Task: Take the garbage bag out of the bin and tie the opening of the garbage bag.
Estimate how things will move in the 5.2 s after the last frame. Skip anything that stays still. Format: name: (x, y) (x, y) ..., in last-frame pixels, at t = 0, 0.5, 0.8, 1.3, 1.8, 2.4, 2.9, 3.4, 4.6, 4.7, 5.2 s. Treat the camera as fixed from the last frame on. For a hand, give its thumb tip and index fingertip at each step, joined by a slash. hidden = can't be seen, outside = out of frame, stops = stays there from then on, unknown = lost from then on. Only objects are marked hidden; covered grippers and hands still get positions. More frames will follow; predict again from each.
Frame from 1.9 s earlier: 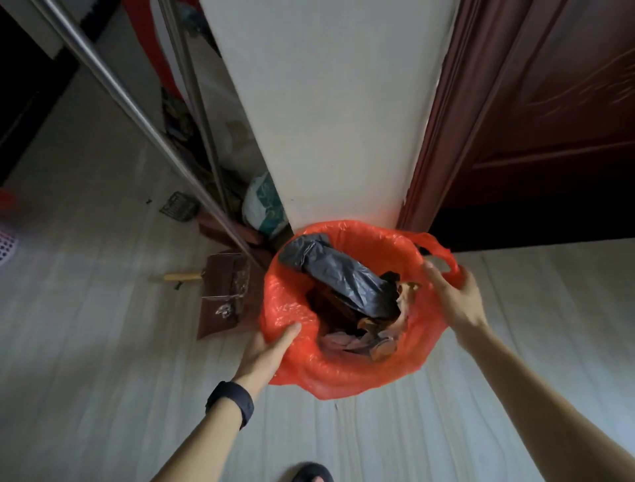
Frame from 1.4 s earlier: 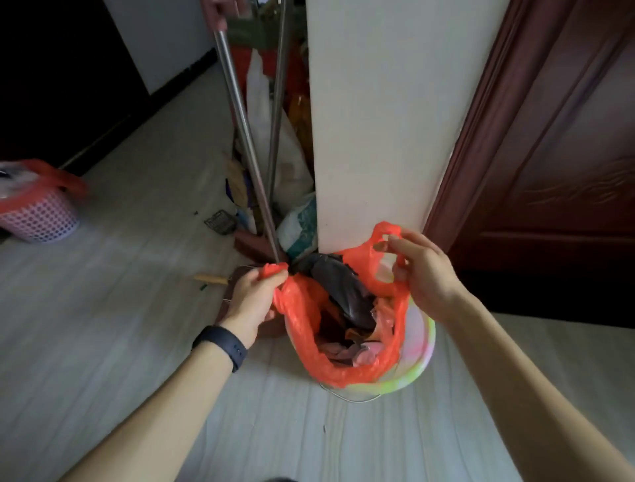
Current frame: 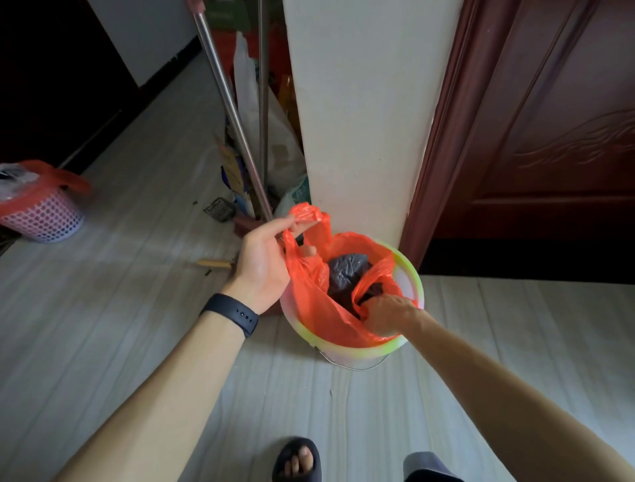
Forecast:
red plastic garbage bag: (339, 288) (362, 298) (359, 296) (355, 292) (353, 300) (472, 196) outside outside outside outside outside
left hand: (295, 219)/(303, 231) (366, 276)/(367, 275) (356, 295)/(357, 290) (301, 310)/(285, 295) (309, 310)/(290, 292) (342, 248)/(327, 232) outside outside outside outside outside
right hand: (358, 316)/(361, 317) (376, 253)/(364, 271) (360, 265)/(355, 281) (387, 262)/(397, 266) (391, 313)/(395, 302) (600, 124)/(591, 130) outside outside outside outside outside

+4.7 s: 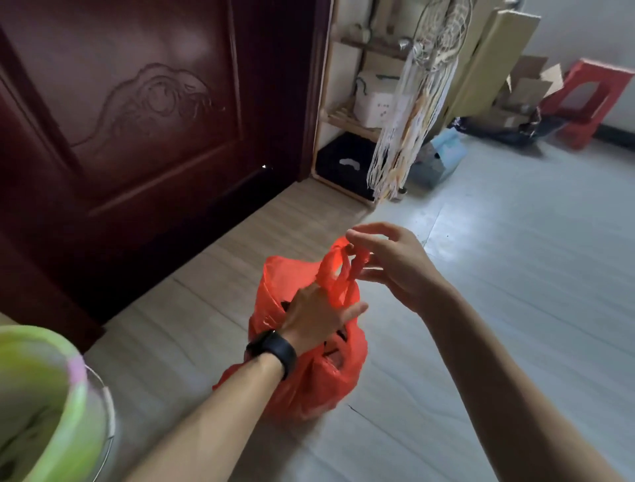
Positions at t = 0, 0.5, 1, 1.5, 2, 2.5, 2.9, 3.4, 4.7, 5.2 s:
red plastic garbage bag: (313, 358) (300, 345) (282, 360) (299, 357) (304, 358) (311, 372) (302, 366) (298, 380) (306, 415) (299, 407)
left hand: (365, 304)/(346, 279) (332, 276)/(324, 280) (276, 243)/(248, 216) (271, 280)/(277, 301) (236, 300)/(241, 302) (290, 313)/(280, 316) (272, 291)/(281, 304) (296, 328)/(294, 329) (306, 331)/(310, 321) (316, 348)/(326, 336)
right hand: (347, 235)/(350, 235) (347, 235)/(338, 239) (315, 287)/(314, 300) (324, 283)/(333, 292) (380, 305)/(380, 313) (359, 308)/(346, 320) (344, 329)/(334, 338) (362, 302)/(344, 311) (327, 337)/(322, 338) (328, 315)/(316, 330)

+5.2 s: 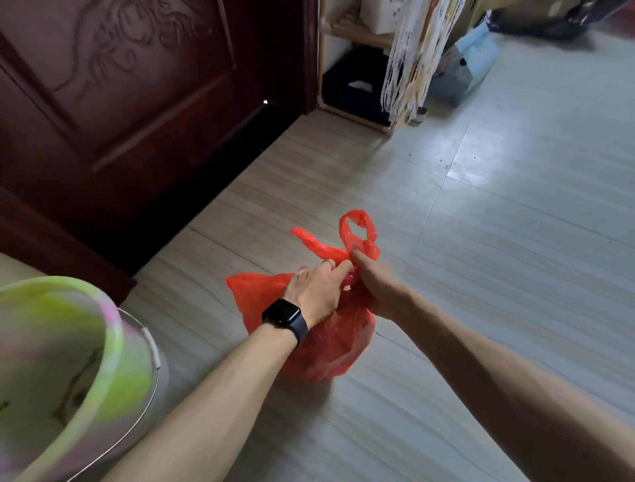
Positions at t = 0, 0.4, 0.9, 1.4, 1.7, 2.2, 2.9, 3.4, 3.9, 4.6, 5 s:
red plastic garbage bag: (325, 333) (321, 346) (320, 345) (314, 328) (312, 332) (312, 313) (324, 280) (330, 285) (331, 299) (328, 307) (337, 309)
left hand: (338, 278)/(348, 266) (323, 288)/(325, 294) (312, 264)/(328, 297) (320, 258)/(325, 275) (313, 261)/(320, 267) (245, 229)/(256, 243) (303, 234)/(298, 249) (316, 248)/(311, 247) (326, 233)/(333, 245) (296, 251)/(305, 261) (331, 249)/(332, 266)
right hand: (347, 245)/(336, 261) (334, 252)/(335, 269) (353, 266)/(337, 258) (346, 268)/(332, 259) (338, 273)/(325, 262) (367, 256)/(362, 259) (342, 253)/(343, 244) (353, 246)/(349, 255) (345, 233)/(336, 244) (351, 253)/(347, 265) (359, 251)/(353, 263)

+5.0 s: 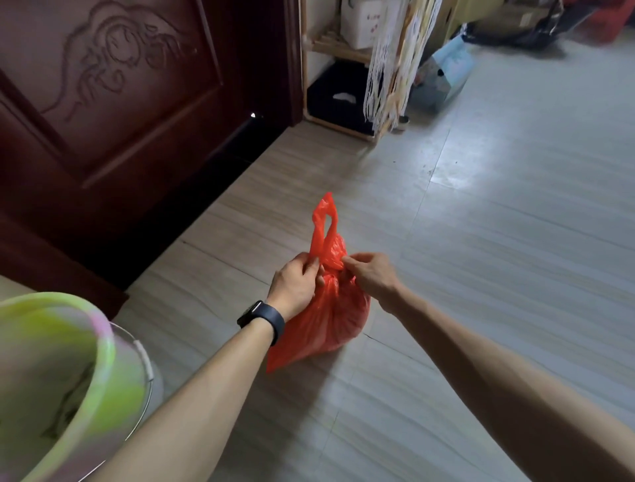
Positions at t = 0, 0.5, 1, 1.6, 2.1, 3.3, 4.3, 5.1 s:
red plastic garbage bag: (325, 313) (324, 309) (334, 318) (310, 319) (307, 339) (309, 333) (301, 329) (318, 328)
left hand: (317, 255)/(319, 271) (318, 265)/(316, 263) (342, 275)/(343, 267) (329, 273)/(327, 271) (311, 292)/(307, 294) (315, 270)/(309, 276) (288, 268)/(281, 272) (319, 275)/(319, 269)
right hand: (344, 255)/(340, 267) (332, 271)/(322, 273) (349, 246)/(343, 265) (337, 254)/(335, 270) (324, 281)/(323, 292) (325, 271)/(324, 277) (329, 269)/(328, 276) (334, 228)/(337, 244)

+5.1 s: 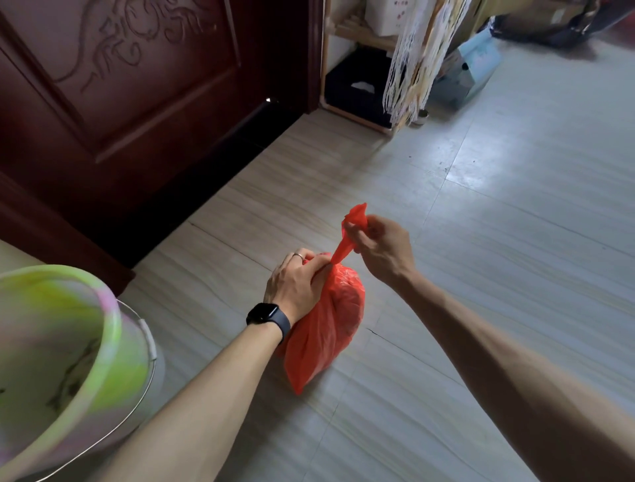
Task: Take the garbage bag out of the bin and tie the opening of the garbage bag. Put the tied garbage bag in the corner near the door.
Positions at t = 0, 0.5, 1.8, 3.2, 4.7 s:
red plastic garbage bag: (325, 320) (326, 316) (369, 279) hidden hidden
left hand: (330, 266)/(330, 260) (321, 273)/(320, 269) (352, 315)/(346, 287) unknown
right hand: (349, 220)/(351, 237) (350, 213)/(357, 232) (400, 238)/(398, 259) unknown

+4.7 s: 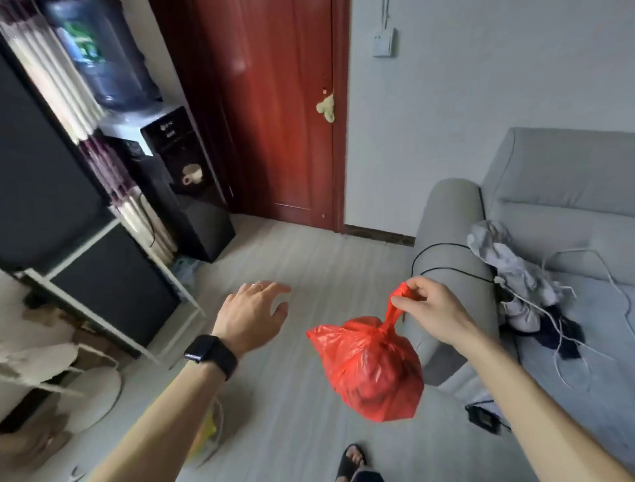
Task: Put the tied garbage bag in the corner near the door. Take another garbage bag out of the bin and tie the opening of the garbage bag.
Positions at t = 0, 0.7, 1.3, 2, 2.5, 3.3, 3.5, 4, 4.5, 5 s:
red plastic garbage bag: (371, 368) (374, 184) (396, 213) (395, 206) (395, 206) hidden hidden hidden hidden hidden
left hand: (285, 301)/(290, 286) (347, 164)/(351, 159) (384, 169)/(395, 158) (384, 165)/(394, 155) (433, 129)/(443, 133) outside unknown
right hand: (391, 300)/(396, 301) (389, 176)/(392, 183) (399, 212)/(399, 218) (411, 184)/(410, 186) (438, 141)/(438, 140) unknown

